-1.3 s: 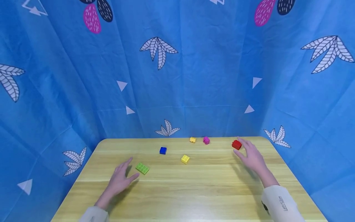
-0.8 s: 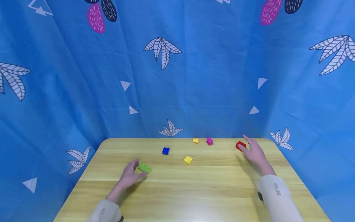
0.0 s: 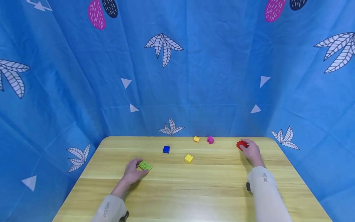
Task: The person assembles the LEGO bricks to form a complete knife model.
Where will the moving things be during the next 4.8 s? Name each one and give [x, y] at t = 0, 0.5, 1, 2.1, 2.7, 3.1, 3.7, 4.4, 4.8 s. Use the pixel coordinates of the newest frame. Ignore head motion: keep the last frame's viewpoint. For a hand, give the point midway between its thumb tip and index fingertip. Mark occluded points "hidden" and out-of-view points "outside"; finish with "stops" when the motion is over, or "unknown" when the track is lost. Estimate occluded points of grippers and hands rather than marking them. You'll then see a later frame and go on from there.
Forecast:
red LEGO brick: [242, 146] [242, 145] [235, 144] [214, 149] [207, 154] [204, 162] [198, 175] [196, 182] [196, 183]
right hand: [241, 142] [241, 142] [235, 140] [215, 145] [208, 153] [204, 161] [199, 174] [197, 182] [197, 183]

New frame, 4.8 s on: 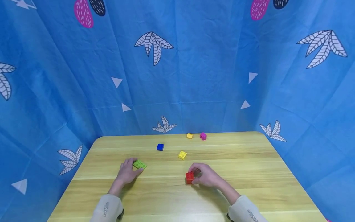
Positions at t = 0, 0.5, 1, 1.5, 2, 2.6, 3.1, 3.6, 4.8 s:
lime green LEGO plate: [140, 165] [140, 165] [140, 165] [140, 165] [140, 165] [139, 165] [140, 165] [140, 164] [148, 166]
left hand: [141, 163] [141, 163] [141, 163] [141, 163] [141, 163] [141, 163] [141, 163] [142, 163] [150, 165]
right hand: [191, 178] [191, 178] [190, 178] [196, 172] [205, 164] [194, 175] [191, 177] stops

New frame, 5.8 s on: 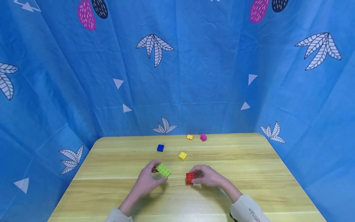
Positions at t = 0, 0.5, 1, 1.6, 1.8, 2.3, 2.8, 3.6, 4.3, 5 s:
lime green LEGO plate: [164, 170] [171, 173] [179, 175] [182, 175] [182, 175] [182, 173] [186, 173] [189, 176] stops
left hand: [166, 170] [174, 173] [181, 174] [185, 175] [185, 174] [186, 172] [184, 172] [187, 176] [189, 177] [190, 177]

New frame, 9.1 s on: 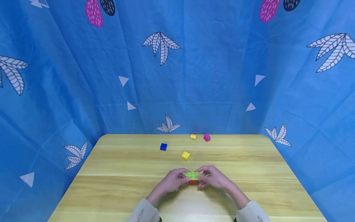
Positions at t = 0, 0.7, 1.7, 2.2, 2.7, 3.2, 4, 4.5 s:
blue LEGO brick: [164, 147] [164, 147] [164, 147] [166, 147] [168, 147] [177, 150] [188, 164] [191, 171]
left hand: [192, 176] [192, 177] [166, 142] [170, 145] [171, 145] [179, 148] [191, 162] [194, 169]

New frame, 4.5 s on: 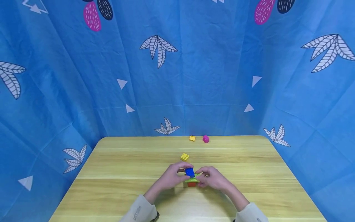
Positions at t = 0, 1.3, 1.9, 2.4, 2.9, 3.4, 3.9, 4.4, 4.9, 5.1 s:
left hand: [193, 171] [195, 175] [197, 174] [196, 174] [196, 174] [196, 174] [196, 174] [189, 162] [187, 153] [188, 155]

